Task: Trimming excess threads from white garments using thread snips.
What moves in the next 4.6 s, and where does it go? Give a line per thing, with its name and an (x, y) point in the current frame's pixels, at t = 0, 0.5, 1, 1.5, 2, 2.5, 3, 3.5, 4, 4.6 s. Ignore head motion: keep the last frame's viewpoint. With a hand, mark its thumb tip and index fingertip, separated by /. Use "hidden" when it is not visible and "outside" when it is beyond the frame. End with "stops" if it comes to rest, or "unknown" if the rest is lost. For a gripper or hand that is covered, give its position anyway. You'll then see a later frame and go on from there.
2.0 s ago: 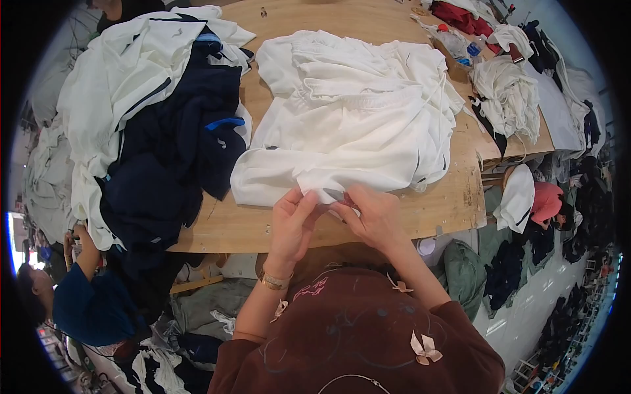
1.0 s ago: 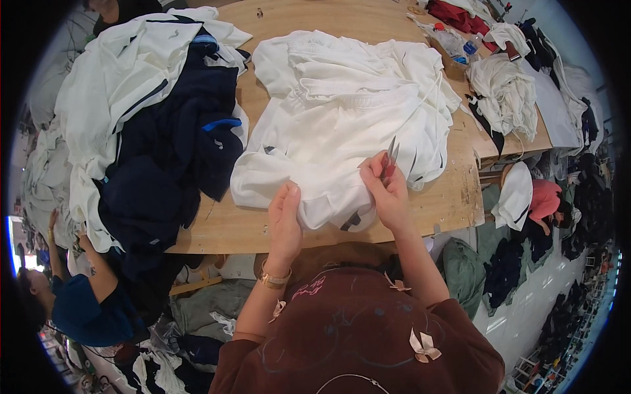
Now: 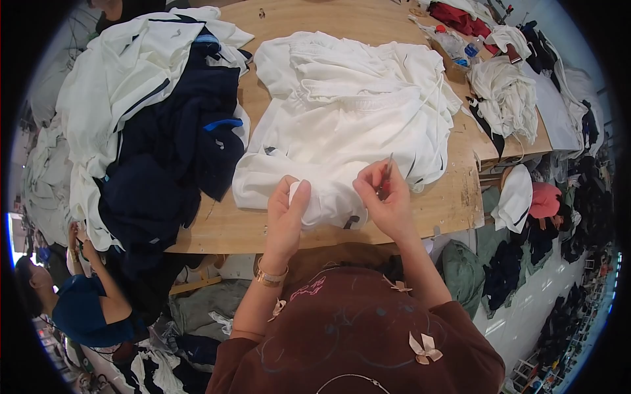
red-handled thread snips: (385, 179) (352, 194) (358, 221) (351, 198) (349, 198) (348, 197) (350, 197) (360, 171) (359, 171) (371, 171)
left hand: (306, 183)/(307, 192) (297, 181)/(304, 188) (298, 184)/(301, 191) (288, 180)/(300, 188) (290, 181)/(304, 191) (289, 181)/(309, 180) (291, 181)/(308, 187) (285, 165)/(300, 164) (299, 201)/(290, 204) (298, 197)/(288, 204)
right hand: (356, 185)/(376, 185) (339, 203)/(354, 196) (342, 213)/(337, 203) (343, 204)/(358, 195) (341, 205)/(355, 196) (341, 204)/(354, 194) (342, 203)/(355, 195) (342, 189)/(358, 181) (349, 182)/(361, 172) (359, 178)/(370, 175)

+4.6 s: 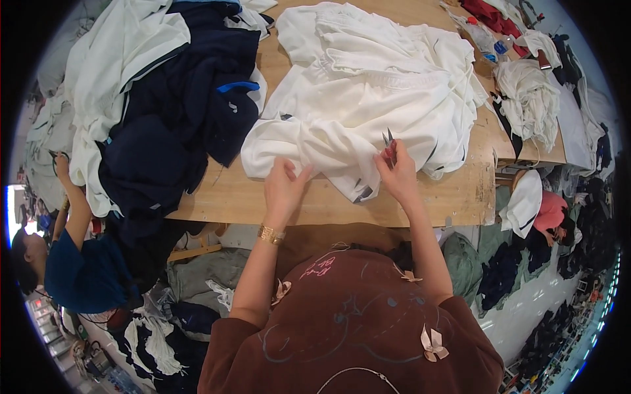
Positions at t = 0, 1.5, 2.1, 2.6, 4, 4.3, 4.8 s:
red-handled thread snips: (389, 151) (416, 94) (265, 222) (390, 150) (370, 135) (372, 145) (364, 163)
white shorts with navy trim: (335, 140) (352, 131) (319, 123) (290, 167) (310, 146) (307, 154) (311, 151)
left hand: (310, 170)/(298, 176) (303, 175)/(306, 139) (314, 204)/(312, 169) (301, 221)/(297, 196) (327, 183)/(315, 163) (334, 161)/(307, 133) (317, 155)/(308, 143)
right hand: (376, 156)/(387, 154) (391, 104)/(411, 99) (273, 215)/(277, 205) (370, 151)/(379, 145) (336, 150)/(362, 142) (339, 163)/(362, 154) (353, 173)/(368, 173)

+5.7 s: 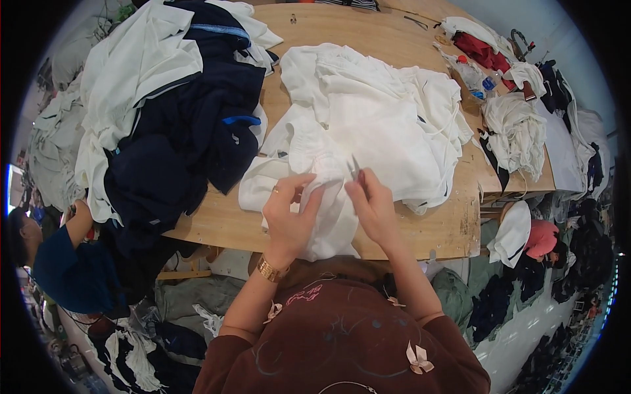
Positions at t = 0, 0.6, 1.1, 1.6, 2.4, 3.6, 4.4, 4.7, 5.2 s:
red-handled thread snips: (358, 174) (370, 141) (341, 198) (349, 205) (351, 206) (425, 175) (440, 198) (423, 182) (389, 180)
white shorts with navy trim: (308, 183) (305, 188) (299, 184) (297, 189) (297, 188) outside hidden hidden hidden
white shorts with navy stripes: (380, 144) (380, 144) (380, 144) (380, 144) (380, 144) (380, 144) (371, 146) (303, 164) (295, 171)
left hand: (317, 190)/(310, 179) (315, 198)/(318, 194) (306, 185)/(316, 185) (305, 184)/(316, 188) (309, 187)/(313, 202) unknown
right hand: (345, 184)/(353, 191) (345, 142)/(357, 153) (321, 196)/(323, 186) (335, 217)/(350, 207) (336, 213)/(352, 203) (411, 172)/(417, 183) (431, 188)/(434, 208) (408, 174)/(414, 193) (371, 173)/(385, 189)

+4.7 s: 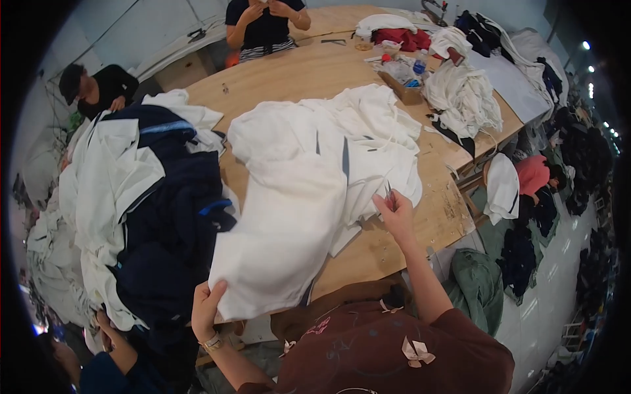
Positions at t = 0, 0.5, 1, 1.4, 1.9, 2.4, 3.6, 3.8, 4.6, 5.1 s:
red-handled thread snips: (390, 197) (360, 209) (382, 232) (376, 236) (371, 236) (367, 239) (317, 217) (313, 214) (335, 208) (324, 235)
white shorts with navy stripes: (281, 227) (278, 233) (278, 233) (278, 233) (278, 233) (278, 233) (269, 255) stops
left hand: (223, 283)/(230, 283) (295, 229)/(285, 213) (337, 233)/(320, 208) (336, 234)/(319, 210) (332, 231)/(317, 207) (323, 230)/(311, 215) (295, 279)/(281, 262) (295, 252)/(270, 227) (312, 246)/(299, 236) (300, 251)/(301, 236)
right hand: (374, 196)/(387, 209) (342, 210)/(360, 218) (378, 234)/(386, 236) (374, 241)/(382, 240) (371, 239)/(378, 238) (368, 243)/(373, 240) (305, 222)/(298, 217) (298, 225)/(286, 220) (314, 214)/(311, 207) (314, 231)/(316, 225)

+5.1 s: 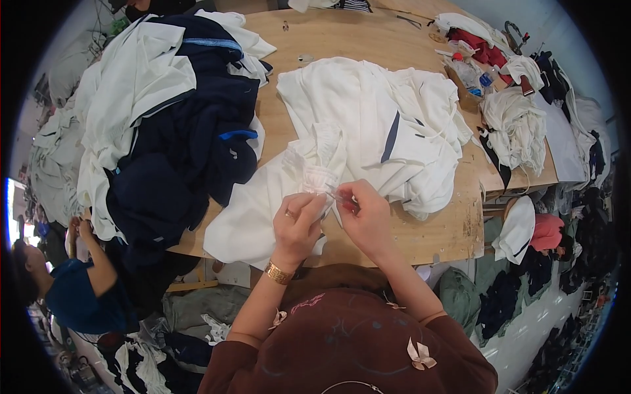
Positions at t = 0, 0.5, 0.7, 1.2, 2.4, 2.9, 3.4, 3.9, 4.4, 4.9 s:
red-handled thread snips: (347, 202) (344, 198) (341, 201) (332, 205) (339, 200) (339, 207) (343, 231) (329, 216) (328, 216) (364, 198)
left hand: (314, 211)/(322, 195) (312, 204)/(303, 187) (308, 202)/(303, 187) (309, 208)/(305, 192) (287, 196)/(296, 195) (289, 194)/(300, 200) (299, 191)/(299, 204) (300, 194)/(295, 212) (304, 193)/(295, 212) (222, 197)/(228, 196)
right hand: (338, 194)/(342, 189) (339, 204)/(341, 205) (333, 209)/(340, 208) (323, 214)/(334, 210) (332, 208)/(338, 212) (316, 212)/(322, 202) (325, 240)/(328, 230) (324, 226)/(336, 219) (324, 224)/(333, 216) (353, 201)/(363, 201)

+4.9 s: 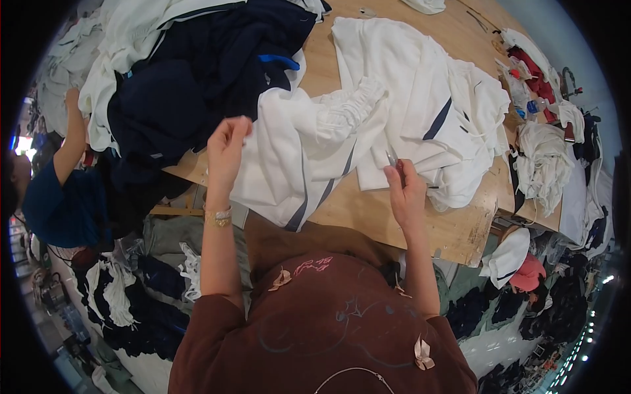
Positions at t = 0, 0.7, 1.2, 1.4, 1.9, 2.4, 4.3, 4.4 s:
red-handled thread snips: (397, 167) (376, 174) (375, 172) (363, 168) (361, 149) (378, 133) hidden hidden
white shorts with navy stripes: (296, 153) (292, 147) (290, 145) (292, 139) (304, 140) (304, 146) (326, 141) (324, 142)
left hand: (244, 121)/(249, 121) (230, 97)/(242, 93) (233, 165)/(224, 162) (228, 133)/(253, 121) (251, 124)/(267, 117) (327, 150)/(327, 142) (308, 135)/(311, 142) (314, 138)/(316, 146)
right hand: (386, 167)/(394, 170) (355, 178)/(360, 180) (357, 173)/(359, 177) (345, 174)/(346, 162) (338, 153)/(340, 152) (354, 137)/(347, 144) (391, 158)/(400, 142) (370, 169)/(380, 148)

